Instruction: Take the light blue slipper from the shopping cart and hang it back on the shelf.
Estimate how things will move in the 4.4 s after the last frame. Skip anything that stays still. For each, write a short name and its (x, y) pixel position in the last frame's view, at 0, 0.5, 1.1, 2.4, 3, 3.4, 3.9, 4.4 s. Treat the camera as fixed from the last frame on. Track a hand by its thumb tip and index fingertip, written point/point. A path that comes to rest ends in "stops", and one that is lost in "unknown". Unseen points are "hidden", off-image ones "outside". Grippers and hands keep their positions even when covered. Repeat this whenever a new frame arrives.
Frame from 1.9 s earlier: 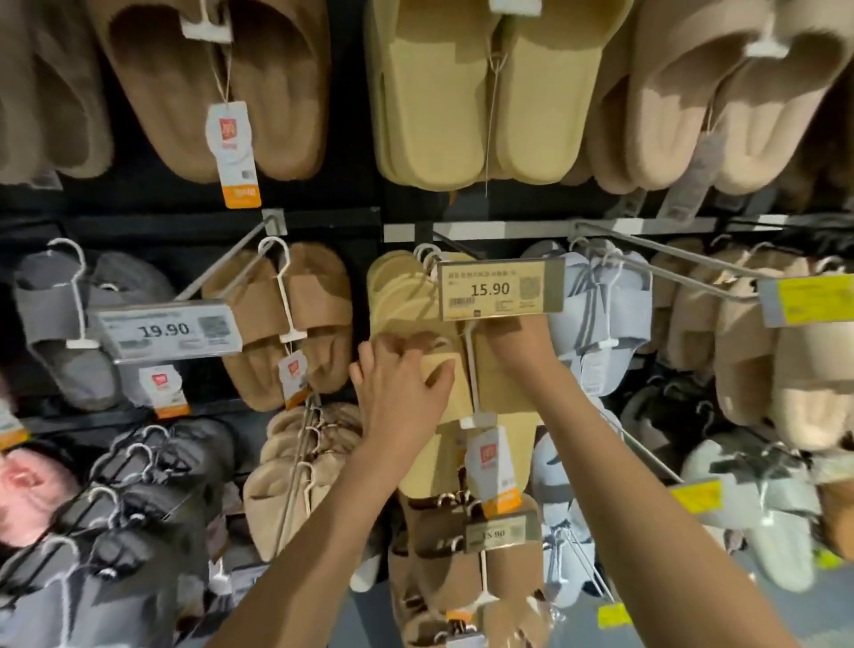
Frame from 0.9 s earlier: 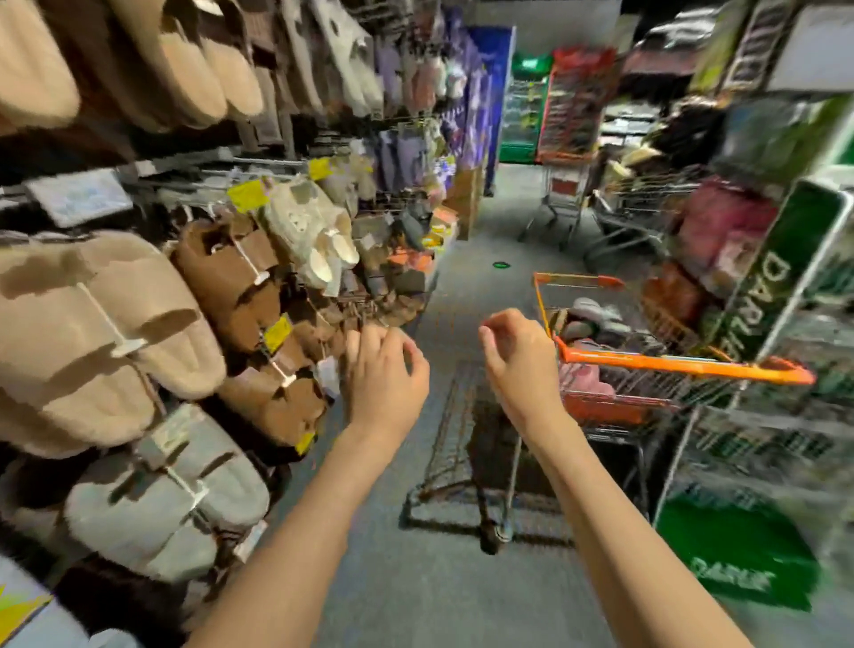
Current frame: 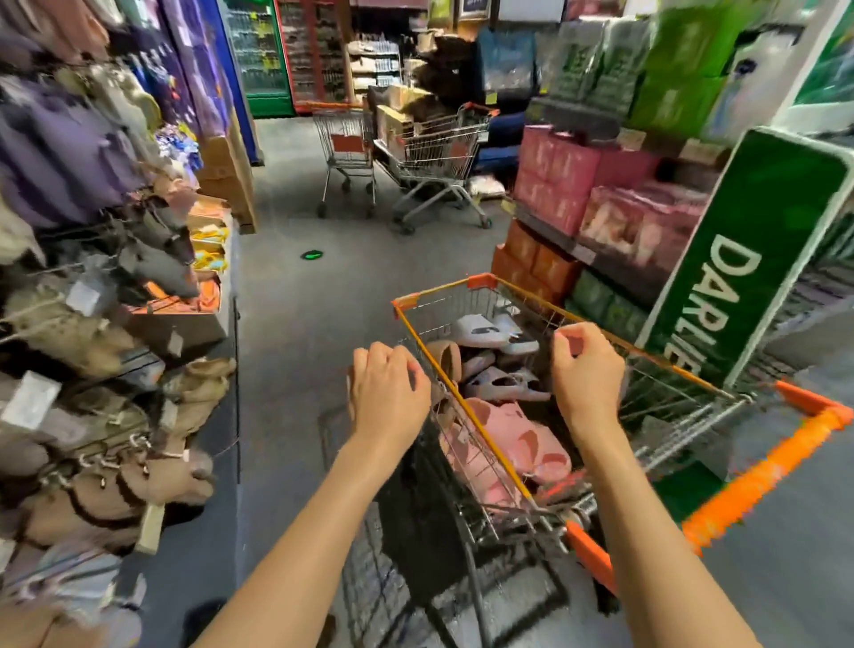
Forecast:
light blue pair of slippers: (491, 333) (491, 333) (485, 325) (544, 311) (477, 415) (193, 533) outside hidden
left hand: (410, 363)/(408, 369) (439, 263)/(439, 268) (476, 293)/(479, 288) (577, 284)/(605, 274) (481, 389)/(505, 405) (75, 554)/(107, 615) outside unknown
right hand: (562, 333)/(557, 335) (527, 284)/(526, 289) (511, 311)/(515, 317) (583, 241)/(593, 262) (504, 252)/(559, 324) outside unknown

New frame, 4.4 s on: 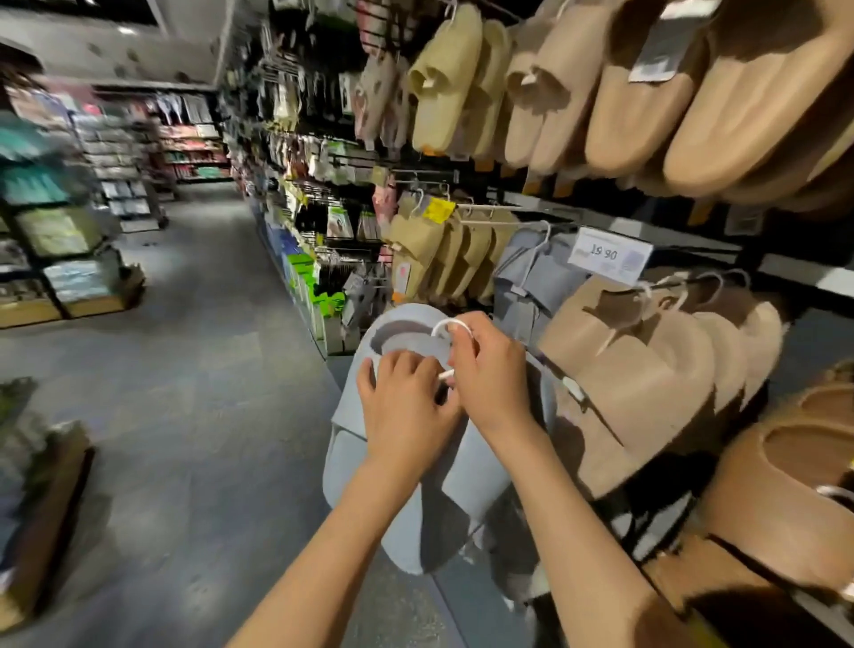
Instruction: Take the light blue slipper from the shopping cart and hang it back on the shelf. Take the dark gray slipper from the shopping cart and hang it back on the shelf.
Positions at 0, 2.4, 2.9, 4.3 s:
light blue pair of slippers: (434, 448) (500, 282) (514, 289) (514, 289)
left hand: (450, 379)/(435, 401) (481, 268)/(491, 276) (450, 383)/(465, 398) unknown
right hand: (457, 322)/(446, 335) (497, 257)/(507, 257) (442, 416)/(467, 437) unknown

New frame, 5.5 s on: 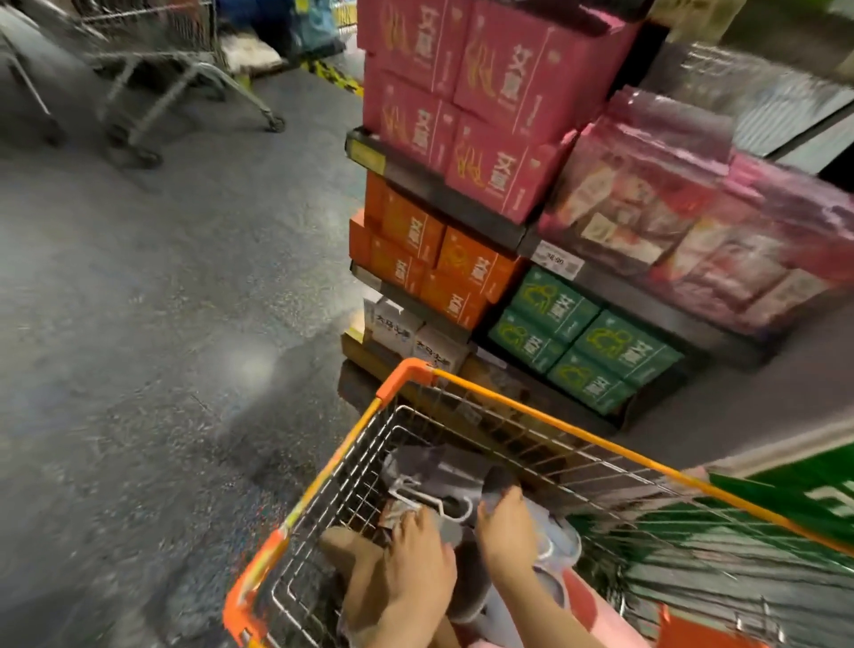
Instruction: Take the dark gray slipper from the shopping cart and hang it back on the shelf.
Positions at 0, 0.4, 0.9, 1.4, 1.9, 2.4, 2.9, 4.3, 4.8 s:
dark gray pair of slippers: (451, 508) (450, 495) (488, 511) (737, 629) hidden hidden hidden hidden hidden
left hand: (446, 532)/(428, 497) (458, 537)/(440, 488) (492, 520)/(499, 474) (724, 616)/(757, 543) unknown
right hand: (487, 500)/(503, 497) (475, 507)/(481, 508) (524, 506)/(514, 502) (826, 627)/(809, 609) unknown

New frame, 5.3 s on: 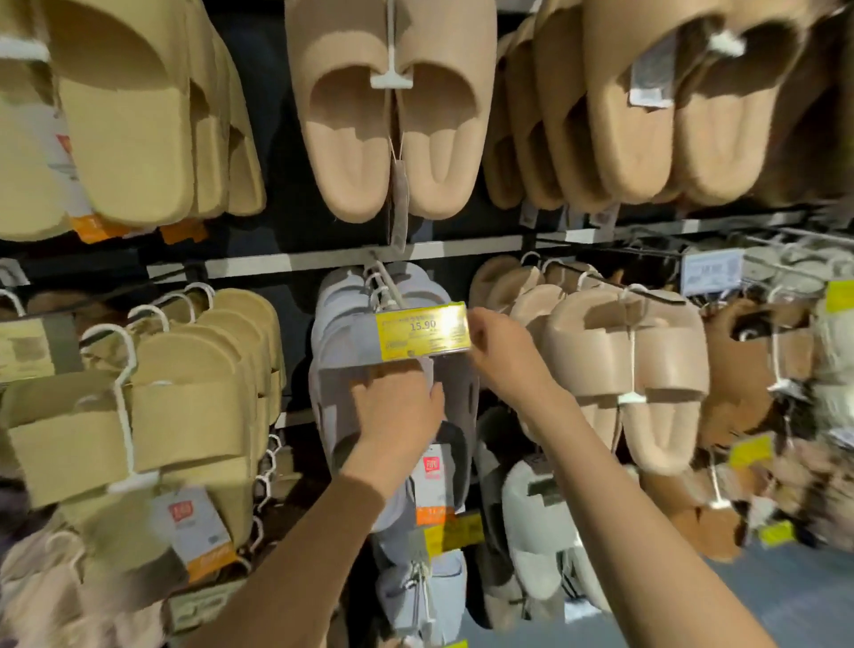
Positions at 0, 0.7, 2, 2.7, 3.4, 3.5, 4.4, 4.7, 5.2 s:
left hand: (436, 376)/(416, 367) outside outside outside outside outside unknown
right hand: (451, 333)/(451, 317) outside unknown

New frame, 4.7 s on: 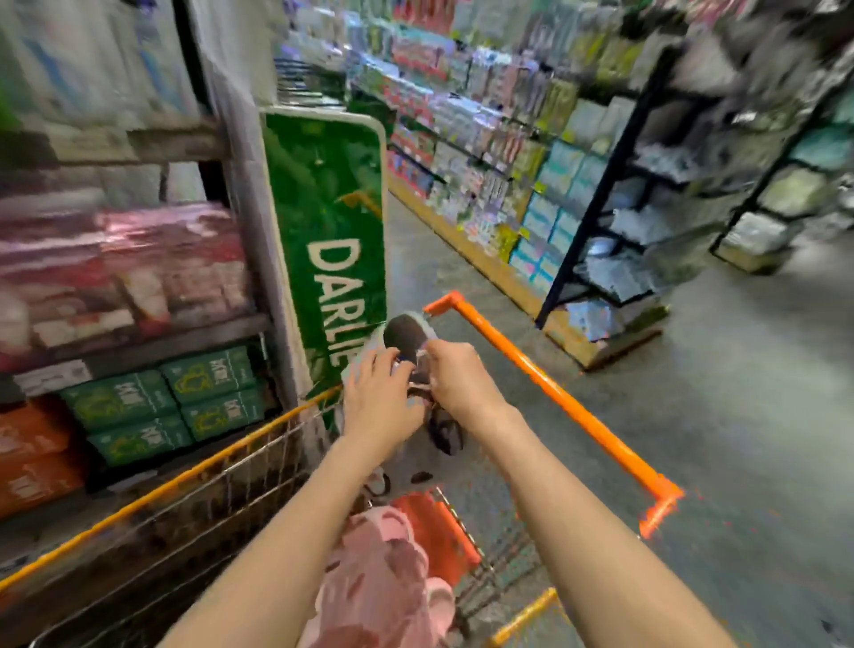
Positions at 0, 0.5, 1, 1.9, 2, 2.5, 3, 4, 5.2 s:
dark gray pair of slippers: (400, 408) outside outside outside outside outside outside outside outside
left hand: (418, 397)/(408, 365) outside outside outside outside outside outside outside outside
right hand: (428, 364)/(423, 359) outside outside outside outside outside outside outside outside

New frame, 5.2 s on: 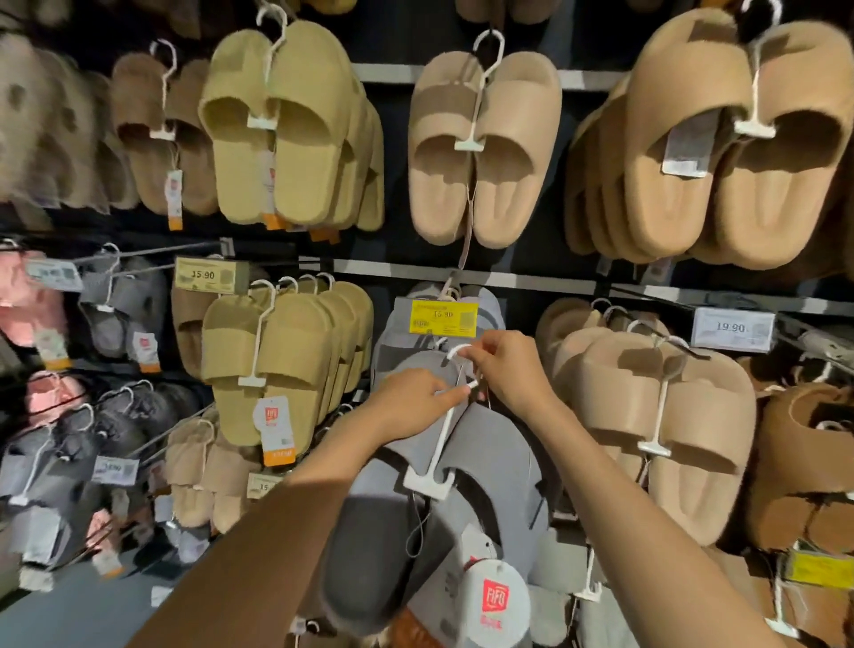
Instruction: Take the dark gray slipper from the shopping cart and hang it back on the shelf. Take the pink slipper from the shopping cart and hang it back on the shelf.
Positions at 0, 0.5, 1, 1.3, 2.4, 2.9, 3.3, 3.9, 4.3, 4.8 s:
dark gray pair of slippers: (434, 501) (454, 428) (438, 416) (427, 427) (461, 460) hidden hidden hidden hidden hidden
left hand: (468, 384)/(427, 406) (473, 349)/(463, 353) (439, 342)/(436, 347) (446, 345)/(438, 349) outside unknown
right hand: (463, 347)/(471, 369) (469, 307)/(471, 324) (446, 318)/(446, 328) (430, 327)/(425, 325) outside unknown

